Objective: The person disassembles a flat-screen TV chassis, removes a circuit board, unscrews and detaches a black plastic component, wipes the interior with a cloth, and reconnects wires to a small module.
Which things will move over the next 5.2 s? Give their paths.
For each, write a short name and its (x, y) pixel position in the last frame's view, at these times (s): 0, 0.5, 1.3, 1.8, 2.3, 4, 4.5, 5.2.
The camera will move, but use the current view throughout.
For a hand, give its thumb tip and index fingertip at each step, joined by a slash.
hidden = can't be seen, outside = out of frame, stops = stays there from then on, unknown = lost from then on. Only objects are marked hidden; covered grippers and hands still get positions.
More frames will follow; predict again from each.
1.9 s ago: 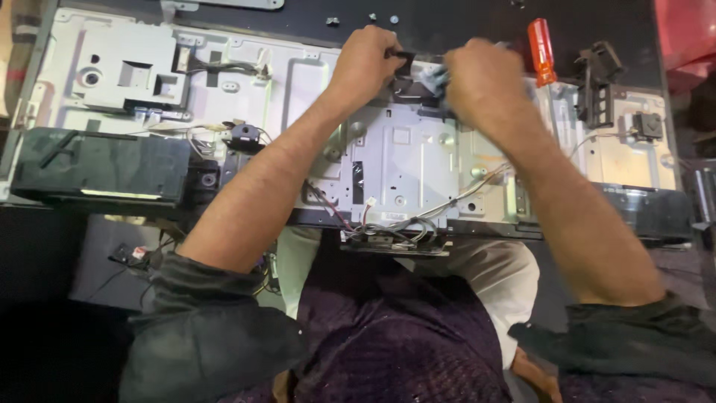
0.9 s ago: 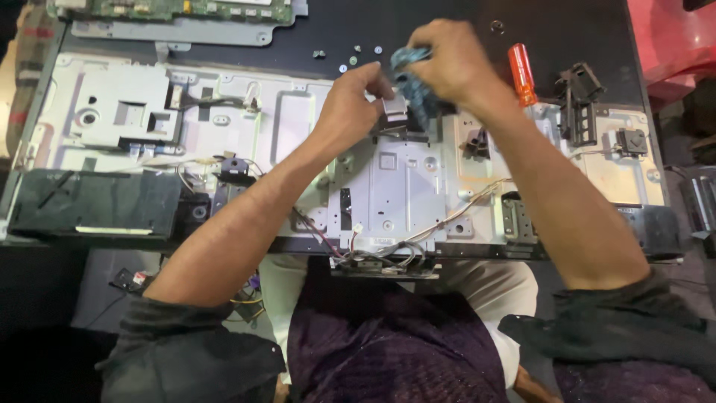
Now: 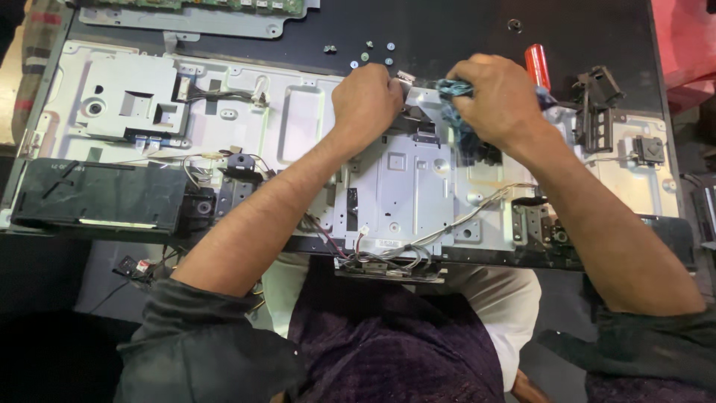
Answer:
blue patterned cloth: (464, 118) (433, 114) (430, 99) (442, 76) (483, 59) hidden hidden (651, 180)
left hand: (394, 83)/(382, 94) (392, 87)/(380, 85) (386, 105)/(393, 92) (384, 106)/(392, 93) (377, 108)/(395, 85) (352, 65)/(349, 82) (275, 165)/(276, 176) (306, 259)/(302, 262)
right hand: (456, 99)/(451, 82) (416, 90)/(411, 78) (427, 82)/(411, 70) (431, 55)/(417, 48) (477, 30)/(466, 16) (497, 95)/(493, 92) unknown

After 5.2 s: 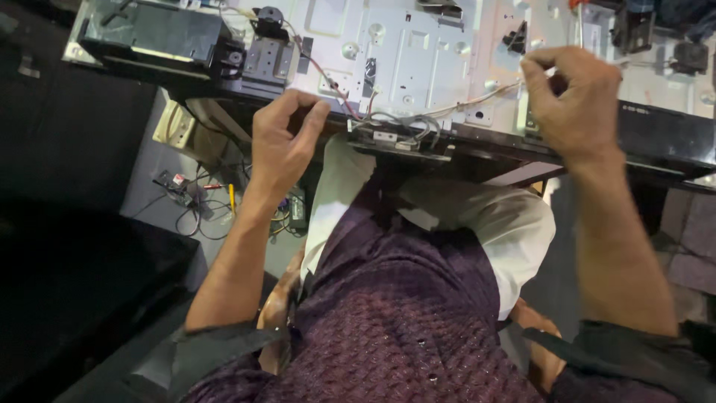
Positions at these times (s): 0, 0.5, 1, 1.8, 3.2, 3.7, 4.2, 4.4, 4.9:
small black plastic bracket: (517, 43) (517, 43) (517, 43) (517, 43) (512, 55) (506, 55) (477, 73) (472, 68) (460, 110)
small black plastic bracket: (511, 37) (511, 37) (511, 37) (511, 37) (501, 44) (477, 16) (402, 36) (364, 52) (365, 173)
left hand: (325, 106)/(322, 110) (316, 87)/(312, 88) (358, 110)/(358, 89) (303, 126)/(306, 121) (488, 59)/(498, 40) (476, 36)/(464, 31) (402, 60)/(400, 32) (353, 67)/(365, 30) (343, 167)/(357, 169)
right hand: (531, 71)/(533, 66) (542, 87)/(534, 89) (484, 114)/(488, 110) (540, 65)/(544, 53) (500, 69)/(505, 44) (500, 68)/(500, 42) (479, 98)/(477, 88) (470, 92)/(467, 85) (474, 122)/(472, 112)

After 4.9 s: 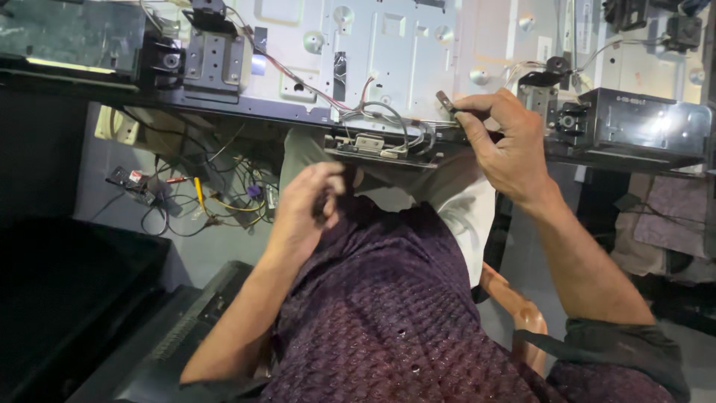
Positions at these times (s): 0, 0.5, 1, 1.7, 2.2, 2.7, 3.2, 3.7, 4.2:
small black plastic bracket: (446, 103) (462, 89) (481, 140) (459, 137) (449, 115) (439, 113) (436, 117) stops
small black plastic bracket: (345, 181) hidden hidden (340, 195) hidden hidden hidden hidden hidden
black module with wires: (380, 151) (390, 146) (389, 137) (379, 144) (408, 24) (391, 33) (373, 40) stops
left hand: (320, 173)/(335, 172) (384, 156)/(376, 167) (372, 155)/(365, 157) (344, 135)/(343, 155) outside/(335, 24) outside/(344, 11) (427, 111)/(441, 104) (416, 102)/(442, 101) (422, 111)/(437, 101)
right hand: (462, 117)/(460, 106) (472, 103)/(472, 92) (490, 144)/(491, 133) (471, 149)/(475, 137) (468, 120)/(466, 114) (449, 125)/(454, 118) (447, 126)/(450, 115) (451, 131)/(450, 116) (442, 133)/(444, 118)

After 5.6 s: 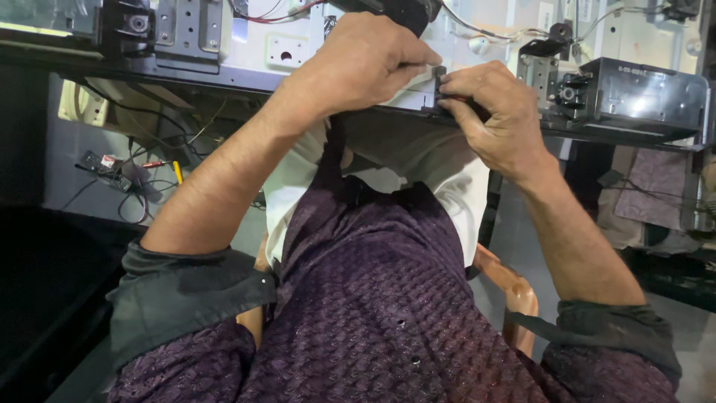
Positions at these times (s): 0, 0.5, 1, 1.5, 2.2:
small black plastic bracket: hidden hidden (307, 23) (325, 83) (324, 40)
left hand: (421, 70)/(433, 58) (418, 76)/(435, 66) outside outside/(353, 16) (320, 74)/(311, 35)
right hand: (444, 103)/(446, 90) (474, 98)/(459, 67) (438, 48)/(437, 37) (330, 64)/(328, 52) (345, 30)/(339, 15)

